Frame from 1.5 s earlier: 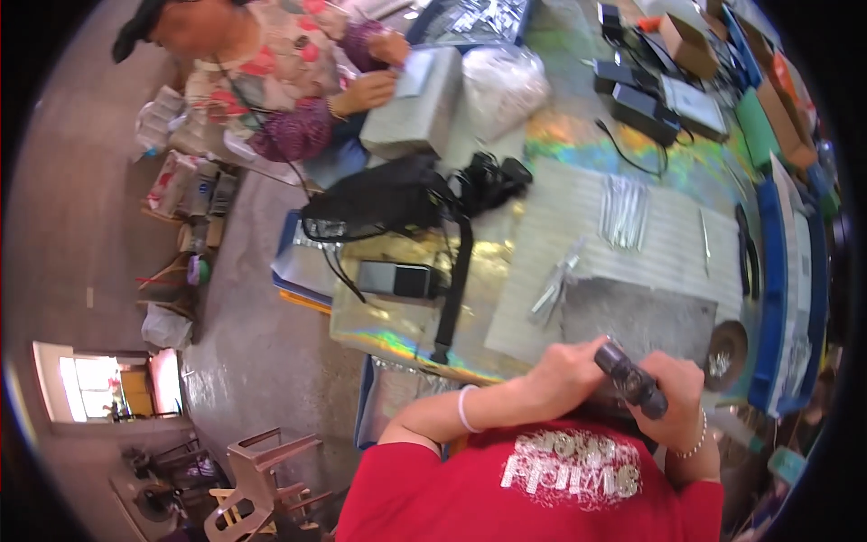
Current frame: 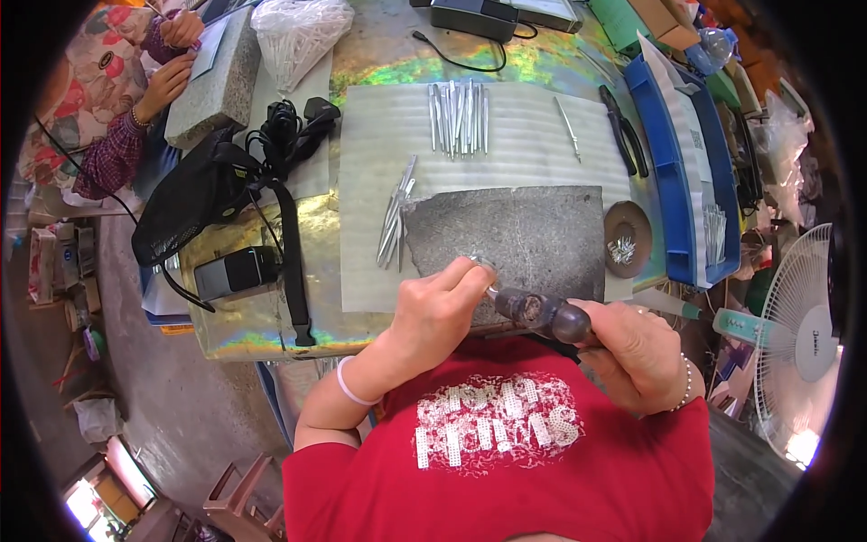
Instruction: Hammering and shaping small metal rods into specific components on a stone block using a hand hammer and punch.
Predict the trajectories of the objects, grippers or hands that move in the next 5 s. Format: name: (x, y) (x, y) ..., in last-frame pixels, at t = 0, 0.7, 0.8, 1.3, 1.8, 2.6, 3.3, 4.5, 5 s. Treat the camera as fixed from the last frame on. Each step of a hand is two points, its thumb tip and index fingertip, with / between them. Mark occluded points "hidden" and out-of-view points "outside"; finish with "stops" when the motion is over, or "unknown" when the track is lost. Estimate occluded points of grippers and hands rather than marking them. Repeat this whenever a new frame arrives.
ball-peen hammer with wooden handle: (558, 320) (559, 245) (555, 236) (548, 242) stops
slim silver metal rod: (489, 290) (406, 255) (408, 252) (463, 253) (480, 263) (492, 271) (517, 290) (501, 312) (526, 329)
slim silver metal rod with knob: (568, 129) (568, 129) (568, 129) (568, 129) (567, 119) (541, 278) (529, 286) (505, 311) (531, 323)
left hand: (475, 288)/(487, 279) (442, 270)/(455, 272) (431, 262)/(452, 268) (481, 270)/(487, 276) (505, 289)/(495, 263) (492, 292)/(502, 264) (501, 312)/(497, 297) (518, 285)/(505, 288) (559, 311)/(528, 314)
right hand: (582, 357)/(577, 306) (574, 278)/(570, 234) (568, 267)/(565, 223) (576, 246)/(578, 209) (573, 125)/(573, 109) (541, 280)/(535, 266) (513, 301)/(516, 281) (514, 240)/(524, 260) (554, 261)/(556, 279)

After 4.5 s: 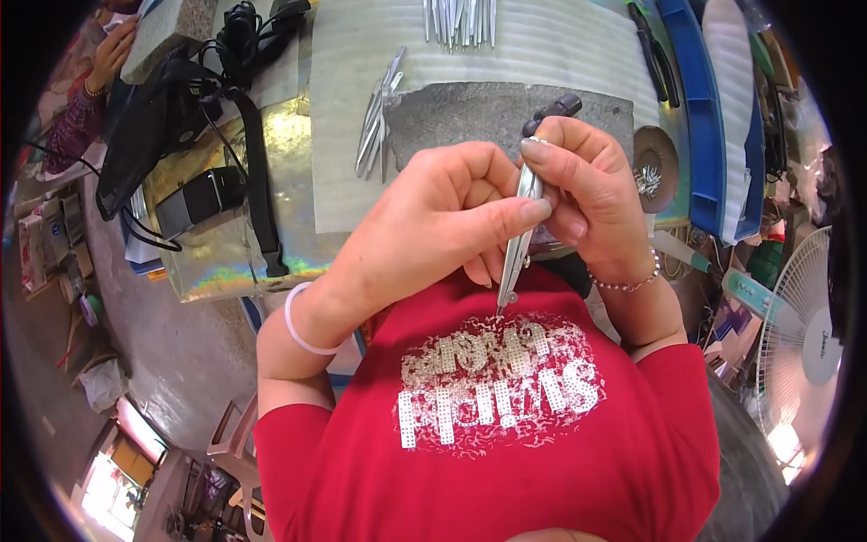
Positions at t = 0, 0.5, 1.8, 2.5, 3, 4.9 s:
slim silver metal rod: (515, 237) (547, 263) (431, 108) (529, 222) (518, 228) outside
slim silver metal rod with knob: (524, 237) (556, 257) (618, 43) (616, 29) stops
left hand: (539, 204)/(520, 206) (591, 243)/(549, 243) (414, 87)/(415, 75) (507, 263)/(502, 244) (514, 250)/(503, 242) unknown
right hand: (536, 143)/(547, 171) (585, 178)/(586, 201) (602, 6)/(607, 2) (536, 199)/(527, 203) (515, 185)/(512, 193) outside

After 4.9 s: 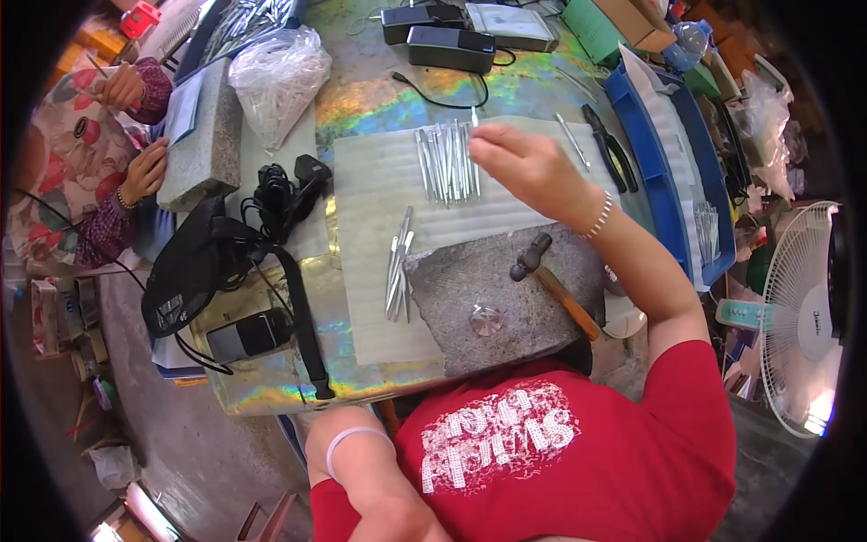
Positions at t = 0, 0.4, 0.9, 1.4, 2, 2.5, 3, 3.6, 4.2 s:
ball-peen hammer with wooden handle: (553, 285) (553, 285) (553, 285) (553, 285) (553, 285) (551, 278) (645, 258) (601, 244) (634, 240)
slim silver metal rod: (475, 146) (451, 157) hidden hidden hidden hidden hidden hidden hidden
slim silver metal rod: hidden hidden hidden hidden hidden (355, 242) (447, 332) (410, 341) (388, 331)
left hand: outside outside outside (380, 355)/(371, 330) (391, 229)/(386, 208) (342, 222)/(343, 200) (427, 344)/(433, 341) (428, 331)/(431, 324) (406, 327)/(404, 308)
right hand: (487, 162)/(479, 147) (508, 202)/(491, 179) (536, 208)/(525, 185) (448, 125)/(440, 111) (577, 300)/(573, 272) (565, 307)/(567, 271) (628, 265)/(629, 258) (604, 264)/(613, 260) (627, 254)/(628, 251)

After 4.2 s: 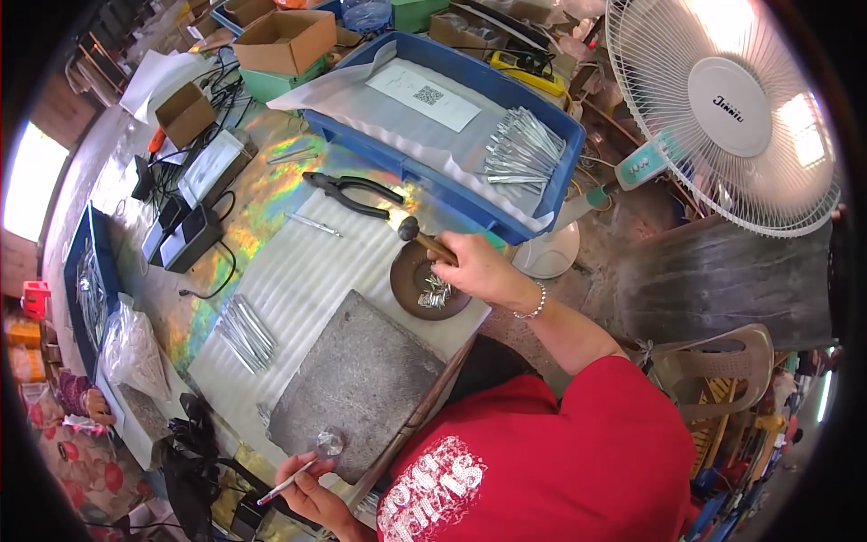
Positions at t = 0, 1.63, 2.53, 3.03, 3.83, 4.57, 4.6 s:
ball-peen hammer with wooden handle: (433, 245) (317, 433) (341, 408) (344, 418) (317, 486) (343, 492) (343, 491)
slim silver metal rod: (289, 481) (304, 478) (313, 473) (312, 473) (354, 449) (344, 449) (344, 448)
left hand: (295, 472)/(291, 459) (318, 477)/(319, 469) (330, 453)/(328, 450) (329, 452)/(327, 449) (345, 453)/(338, 450) (339, 450)/(335, 447) (338, 450)/(335, 447)
right hand: (434, 267)/(438, 258) (334, 471)/(325, 454) (353, 421)/(337, 405) (356, 431)/(338, 414) (354, 485)/(310, 471) (401, 478)/(341, 479) (400, 476)/(340, 477)

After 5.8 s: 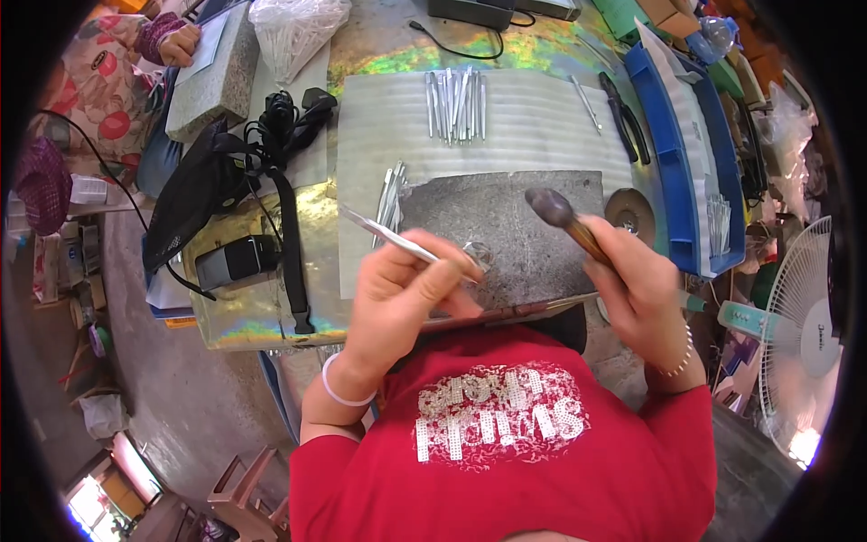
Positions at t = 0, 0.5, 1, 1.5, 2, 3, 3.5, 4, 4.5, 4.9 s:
ball-peen hammer with wooden handle: (583, 236) (557, 208) stops
slim silver metal rod with knob: (585, 103) (585, 103) (584, 98) (551, 262) (511, 266) (494, 276) (502, 284) (509, 272) (569, 108) (559, 107)
slim silver metal rod: (406, 245) (402, 221) (431, 258) (483, 251) (500, 267) (487, 282) (493, 291) (496, 272) (421, 273) (412, 254)
left hand: (452, 262)/(460, 267) (436, 246)/(432, 217) (442, 267)/(445, 238) (483, 275)/(484, 238) (485, 291)/(486, 275) (507, 271)/(498, 273) (518, 273)/(498, 282) (509, 267)/(502, 266) (437, 282)/(426, 267) (448, 271)/(446, 258)
right hand: (595, 267)/(589, 218) (584, 195)/(584, 163) (588, 104)/(587, 91) (545, 269)/(544, 242) (499, 281)/(505, 262) (492, 215)/(509, 230) (509, 222)/(517, 234) (527, 195)/(530, 215) (558, 80)/(564, 78) (560, 245)/(560, 202)

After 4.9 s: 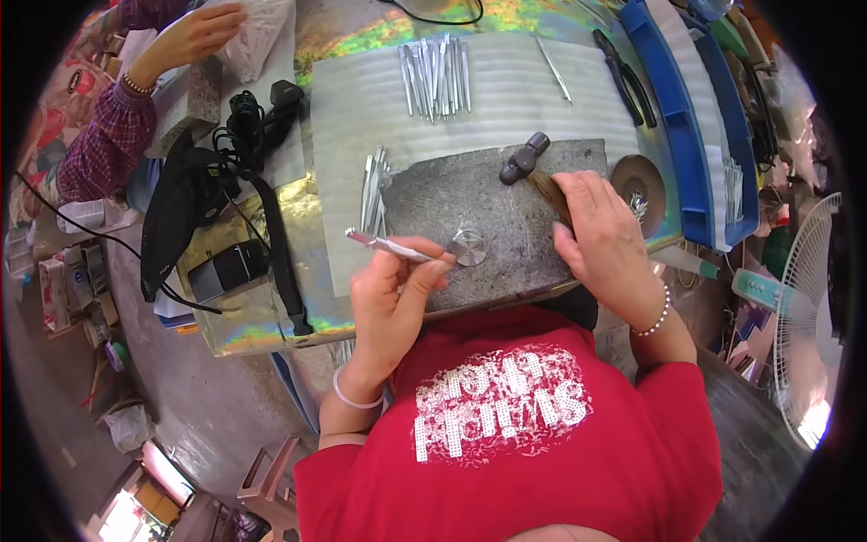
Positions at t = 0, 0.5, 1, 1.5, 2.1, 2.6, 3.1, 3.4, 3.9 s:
ball-peen hammer with wooden handle: (550, 191) (554, 206) (554, 224) (550, 242) (487, 318) (542, 358) (527, 352) (534, 355) (557, 176)
slim silver metal rod: (400, 249) (403, 249) (407, 249) (414, 252) (452, 265) (484, 275) (479, 272) (481, 271) (365, 223)
right hand: (562, 226)/(559, 179) (569, 231)/(564, 192) (562, 249)/(554, 210) (554, 266)/(546, 225) (514, 326)/(506, 285) (582, 349)/(568, 310) (589, 354)/(578, 313) (596, 344)/(584, 305) (578, 206)/(573, 160)

